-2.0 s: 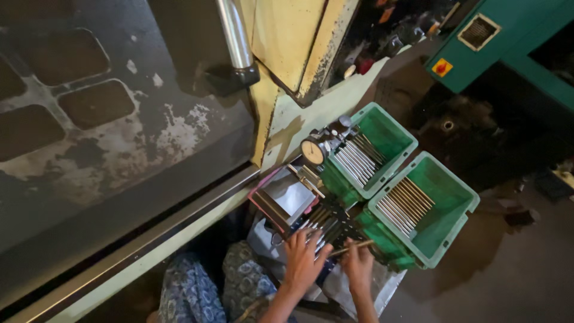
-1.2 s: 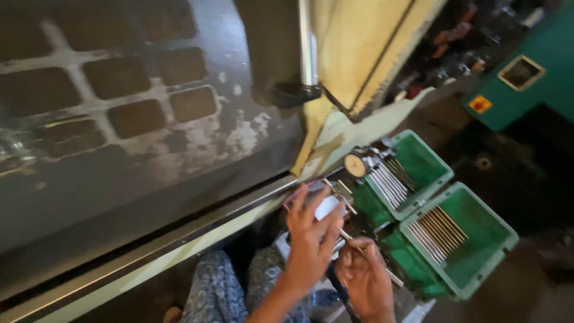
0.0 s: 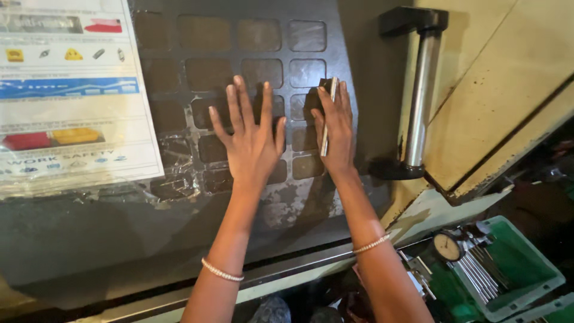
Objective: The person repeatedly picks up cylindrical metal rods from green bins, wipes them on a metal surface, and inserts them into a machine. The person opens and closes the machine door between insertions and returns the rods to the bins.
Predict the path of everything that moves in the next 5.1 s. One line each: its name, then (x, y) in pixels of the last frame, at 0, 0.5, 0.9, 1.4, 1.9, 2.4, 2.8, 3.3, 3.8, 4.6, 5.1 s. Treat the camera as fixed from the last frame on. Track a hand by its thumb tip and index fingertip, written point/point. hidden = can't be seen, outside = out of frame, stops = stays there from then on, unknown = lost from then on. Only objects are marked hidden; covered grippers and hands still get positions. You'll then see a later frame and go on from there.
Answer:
cylindrical metal rod: (329, 117) (326, 131) (330, 129) (340, 126) (336, 128) (338, 125) (330, 128) stops
left hand: (283, 118)/(266, 84) (286, 116)/(268, 83) (287, 115)/(269, 81) (287, 116)/(270, 83) (287, 118)/(270, 84) (296, 117)/(272, 81) (319, 142)/(266, 81) (300, 136)/(276, 88) (271, 126)/(276, 96) (280, 125)/(274, 95) (296, 120)/(276, 84)
right hand: (316, 113)/(322, 90) (315, 128)/(318, 105) (319, 121)/(324, 102) (330, 117)/(337, 98) (325, 118)/(331, 101) (324, 115)/(332, 98) (307, 122)/(325, 101) (315, 117)/(324, 101) (324, 120)/(327, 103) stops

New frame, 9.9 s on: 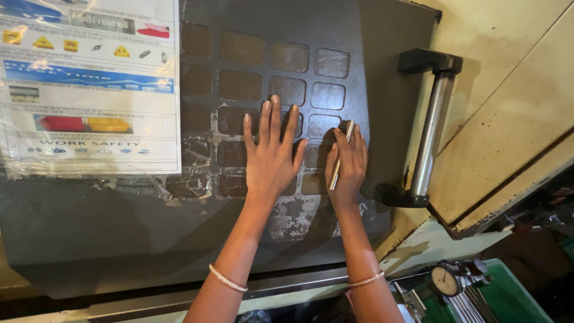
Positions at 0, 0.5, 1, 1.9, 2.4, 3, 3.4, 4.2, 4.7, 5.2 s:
cylindrical metal rod: (341, 156) (341, 156) (341, 156) (346, 156) (344, 157) (345, 158) (344, 158) (340, 210) (412, 298) (434, 306)
right hand: (335, 145)/(339, 130) (335, 145)/(338, 130) (335, 146)/(337, 130) (341, 146)/(347, 131) (339, 146)/(344, 132) (339, 149)/(344, 132) (339, 147)/(343, 132) (334, 198)/(340, 182) (422, 285)/(406, 275) (442, 290)/(421, 284)

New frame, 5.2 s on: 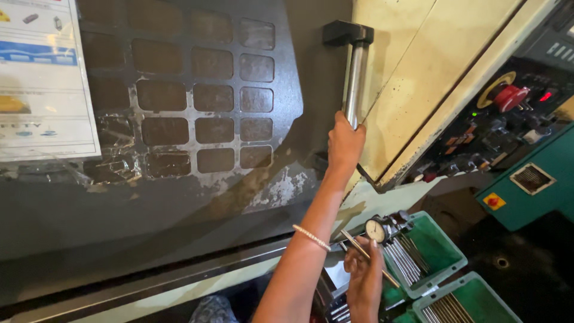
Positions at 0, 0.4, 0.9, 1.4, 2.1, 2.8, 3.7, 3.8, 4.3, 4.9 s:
cylindrical metal rod: (370, 258) (351, 249) (299, 246) (243, 234) (124, 166) (150, 139) (99, 130) (103, 130) (100, 129) (105, 131)
cylindrical metal rod: hidden hidden hidden hidden (125, 132) (167, 134) (162, 136) (166, 136) (164, 137) (156, 150)
gray sliding machine door with window grid and handle: (164, 115) (117, 119) outside outside outside outside outside outside outside outside
left hand: (360, 125)/(346, 118) (331, 126)/(316, 117) (224, 127)/(210, 112) (65, 126)/(53, 120) outside outside outside outside outside outside
right hand: (376, 244)/(360, 242) (360, 235)/(345, 236) (315, 223)/(300, 229) (269, 212)/(257, 220) (158, 142)/(151, 150) (195, 114)/(176, 122) (153, 136)/(157, 135) (156, 138)/(160, 137) (152, 137)/(156, 135) (149, 126)/(146, 131)

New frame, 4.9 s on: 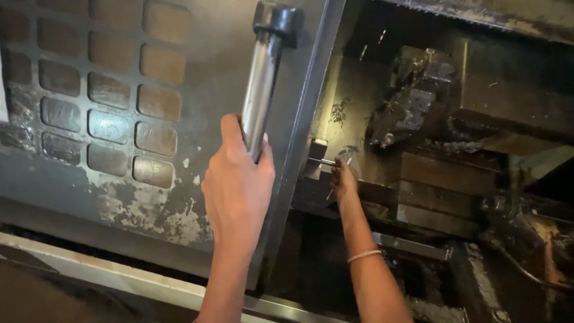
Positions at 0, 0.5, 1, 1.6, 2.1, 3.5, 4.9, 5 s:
cylindrical metal rod: (339, 179) (338, 174) (318, 268) outside outside outside outside outside
gray sliding machine door with window grid and handle: (112, 135) (110, 115) (160, 127) (186, 138) (291, 160) (427, 193) (431, 204) (430, 204)
left hand: (263, 139)/(239, 129) (258, 135)/(235, 129) (267, 138)/(248, 118) (267, 159)/(260, 144) (359, 182)/(341, 169) outside outside outside
right hand: (338, 156)/(334, 159) (335, 152)/(332, 159) (320, 246)/(318, 246) (440, 322)/outside outside outside outside outside

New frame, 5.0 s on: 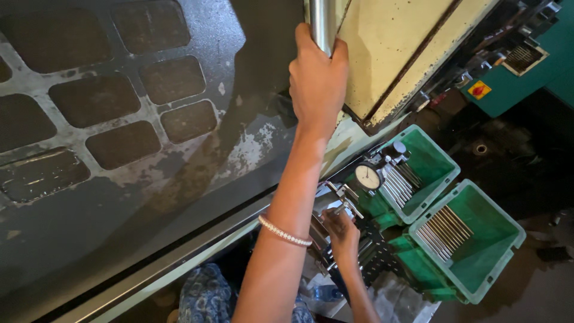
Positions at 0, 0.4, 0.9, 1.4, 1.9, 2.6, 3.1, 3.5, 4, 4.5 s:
cylindrical metal rod: (338, 210) (344, 202) (345, 196) (340, 208) (342, 202) (345, 194) (361, 197) (352, 195) (356, 230) (270, 273)
left hand: (338, 42)/(312, 26) (339, 41)/(316, 31) (339, 40)/(317, 30) (339, 40)/(317, 29) (339, 39)/(315, 28) (339, 39)/(317, 28) (337, 40)/(314, 29) (337, 39)/(316, 34) (331, 121)/(302, 90) (254, 249)/(265, 252)
right hand: (326, 221)/(328, 213) (332, 216)/(335, 203) (334, 209)/(338, 196) (326, 218)/(329, 212) (334, 214)/(335, 204) (334, 206)/(339, 194) (356, 195)/(363, 199) (346, 198)/(353, 193) (347, 225)/(347, 221) (268, 279)/(273, 267)

